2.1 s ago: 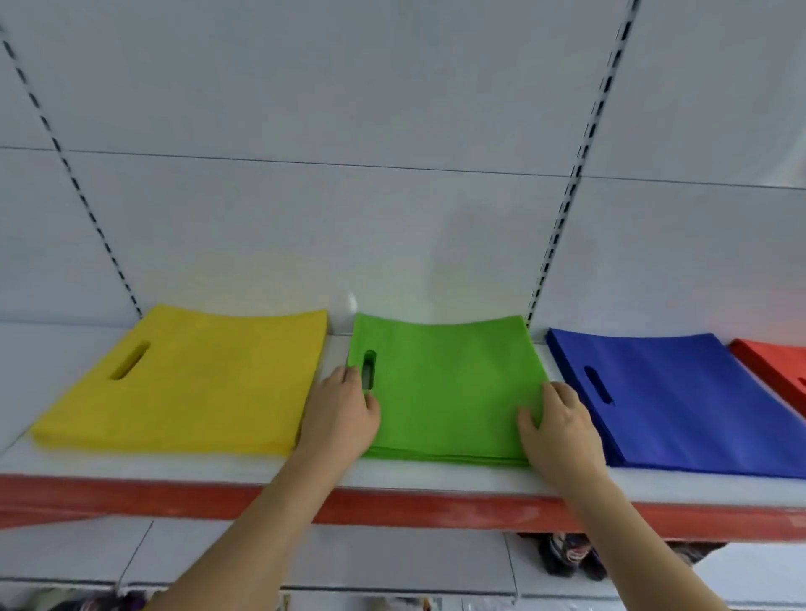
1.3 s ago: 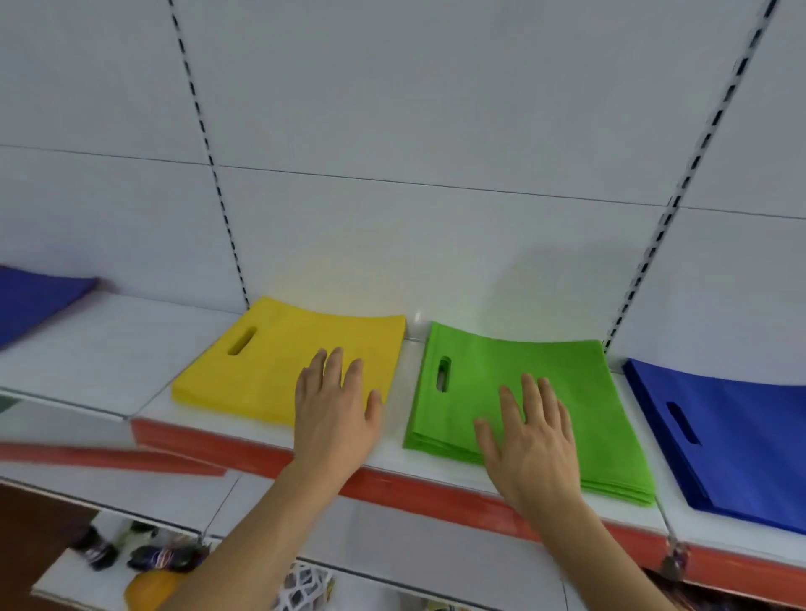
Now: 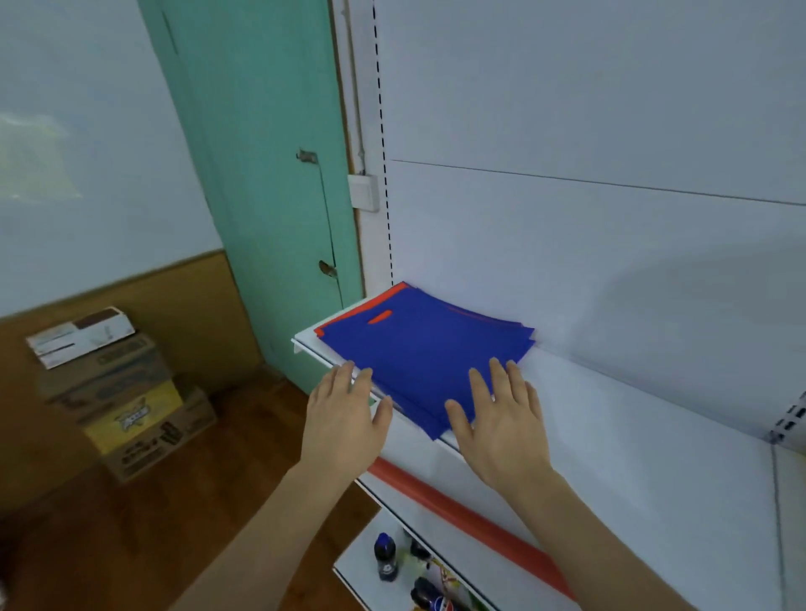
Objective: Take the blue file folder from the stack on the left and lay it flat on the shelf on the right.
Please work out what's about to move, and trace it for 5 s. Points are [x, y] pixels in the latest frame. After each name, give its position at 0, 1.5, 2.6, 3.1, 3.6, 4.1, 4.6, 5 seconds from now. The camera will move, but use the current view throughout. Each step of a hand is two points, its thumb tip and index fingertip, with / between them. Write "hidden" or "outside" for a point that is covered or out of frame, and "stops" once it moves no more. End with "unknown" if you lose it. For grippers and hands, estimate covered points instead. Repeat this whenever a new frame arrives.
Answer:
blue file folder: [428, 350] [453, 367] [473, 299] [504, 353] outside hidden hidden hidden
left hand: [387, 397]/[368, 367] [399, 368]/[405, 335] [395, 298]/[402, 307] [427, 310]/[426, 296] [678, 512]/[717, 497] unknown
right hand: [454, 402]/[477, 371] [492, 403]/[508, 391] [531, 372]/[526, 365] [594, 470]/[598, 434] unknown

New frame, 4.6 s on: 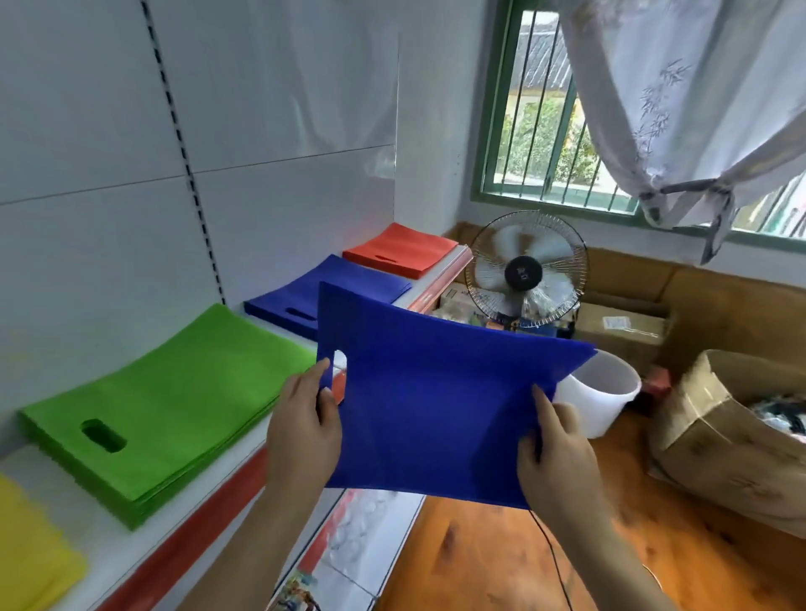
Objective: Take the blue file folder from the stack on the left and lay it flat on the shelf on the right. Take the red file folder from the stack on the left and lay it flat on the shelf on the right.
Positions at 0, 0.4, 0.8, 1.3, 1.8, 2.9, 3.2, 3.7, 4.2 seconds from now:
blue file folder: [438, 403] [450, 322] [402, 277] [353, 277] [359, 279] [368, 278] hidden hidden hidden
left hand: [324, 393]/[324, 365] [359, 332]/[352, 313] [329, 313]/[317, 298] [296, 322]/[278, 313] [302, 325]/[292, 337] [260, 456]/[190, 487] outside unknown
right hand: [530, 441]/[536, 394] [510, 345]/[510, 312] [449, 292]/[442, 268] [392, 275]/[380, 262] [369, 291]/[367, 283] [305, 397]/[273, 375] outside/[135, 573] unknown

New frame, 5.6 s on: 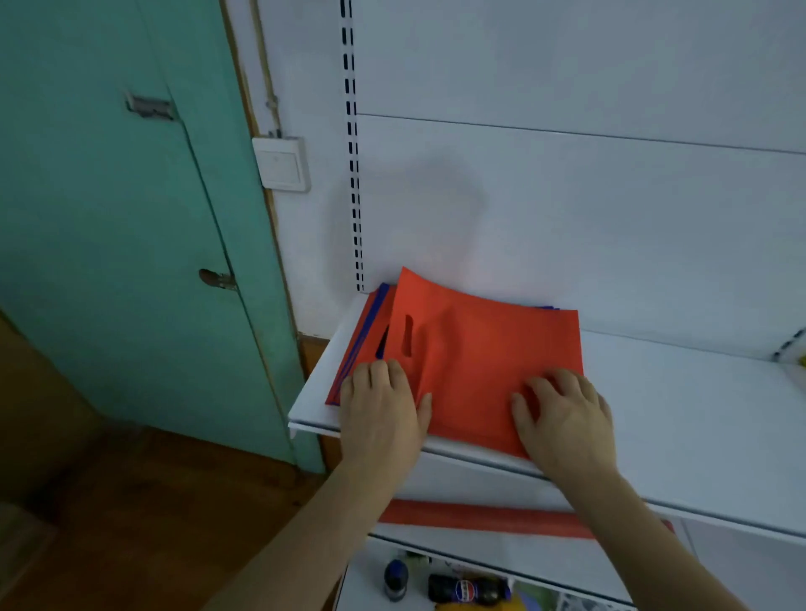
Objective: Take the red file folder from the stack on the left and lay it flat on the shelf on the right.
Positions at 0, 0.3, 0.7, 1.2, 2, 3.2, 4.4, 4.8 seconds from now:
red file folder: [485, 368] [485, 365] [510, 373] [506, 336] [577, 297] outside hidden hidden
left hand: [427, 395]/[390, 371] [431, 395]/[402, 374] [434, 400]/[437, 368] [414, 362]/[394, 305] [436, 298]/[444, 296] outside unknown
right hand: [521, 405]/[535, 400] [532, 400]/[579, 391] [583, 383]/[596, 372] [621, 361]/[621, 359] [697, 388]/[745, 355] unknown

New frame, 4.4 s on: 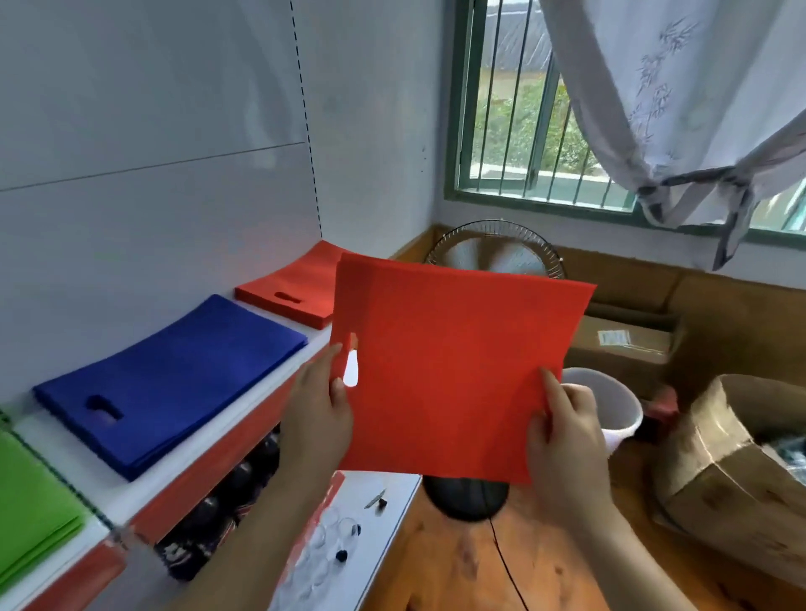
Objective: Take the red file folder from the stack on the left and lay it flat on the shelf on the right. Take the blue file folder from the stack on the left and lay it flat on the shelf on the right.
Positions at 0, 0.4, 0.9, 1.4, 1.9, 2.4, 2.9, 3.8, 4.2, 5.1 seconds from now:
red file folder: [451, 372] [402, 294] [338, 281] [319, 299] [317, 297] [255, 294] stops
left hand: [337, 379]/[337, 344] [317, 311]/[313, 285] [286, 294]/[277, 280] [294, 303]/[274, 308] [294, 300]/[268, 306] [270, 330]/[225, 332] outside unknown
right hand: [546, 423]/[548, 376] [472, 318]/[469, 286] [397, 262]/[386, 242] [363, 270]/[356, 263] [354, 272]/[355, 266] [323, 300]/[310, 284] [172, 532]/[127, 492] unknown

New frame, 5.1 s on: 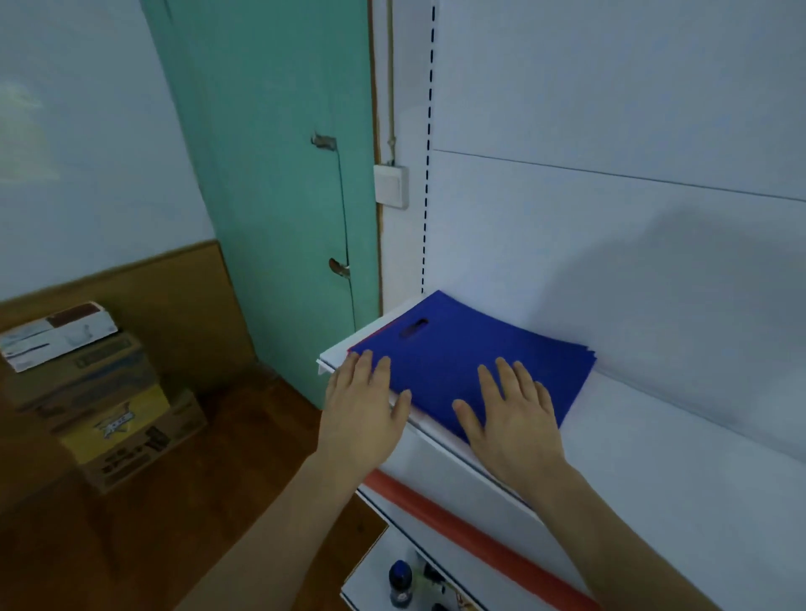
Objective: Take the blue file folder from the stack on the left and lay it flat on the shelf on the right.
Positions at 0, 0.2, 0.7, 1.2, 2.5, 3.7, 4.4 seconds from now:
blue file folder: [472, 359] [472, 359] [478, 369] [490, 378] [555, 336] [589, 373] hidden
left hand: [408, 389]/[385, 355] [403, 370]/[388, 337] [422, 384]/[417, 363] [423, 390]/[438, 353] [480, 311]/[481, 293] [506, 316]/[516, 300] outside
right hand: [462, 401]/[487, 368] [455, 393]/[484, 371] [490, 411]/[525, 407] [535, 424]/[573, 438] [655, 437]/[651, 424] [759, 571]/[797, 556] unknown

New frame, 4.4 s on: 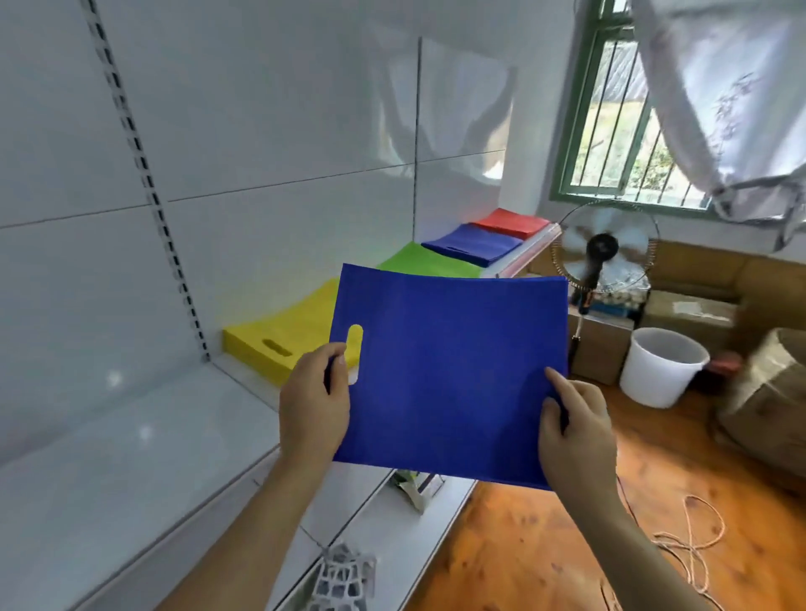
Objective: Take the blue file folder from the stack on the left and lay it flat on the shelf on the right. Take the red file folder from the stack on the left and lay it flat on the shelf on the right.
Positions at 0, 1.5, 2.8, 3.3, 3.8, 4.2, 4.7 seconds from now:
blue file folder: [451, 375] [552, 235] [494, 230] [505, 224] [505, 224] [505, 224] hidden
left hand: [339, 361]/[344, 350] [497, 250]/[489, 240] [463, 256]/[442, 260] [466, 250]/[446, 246] [473, 273]/[450, 272] [483, 342]/[457, 347] [410, 464]/[374, 494]
right hand: [553, 406]/[551, 376] [587, 254]/[585, 238] [489, 246]/[486, 242] [489, 243]/[480, 235] [490, 255]/[468, 248] [485, 317]/[452, 309] [404, 408]/[356, 396]

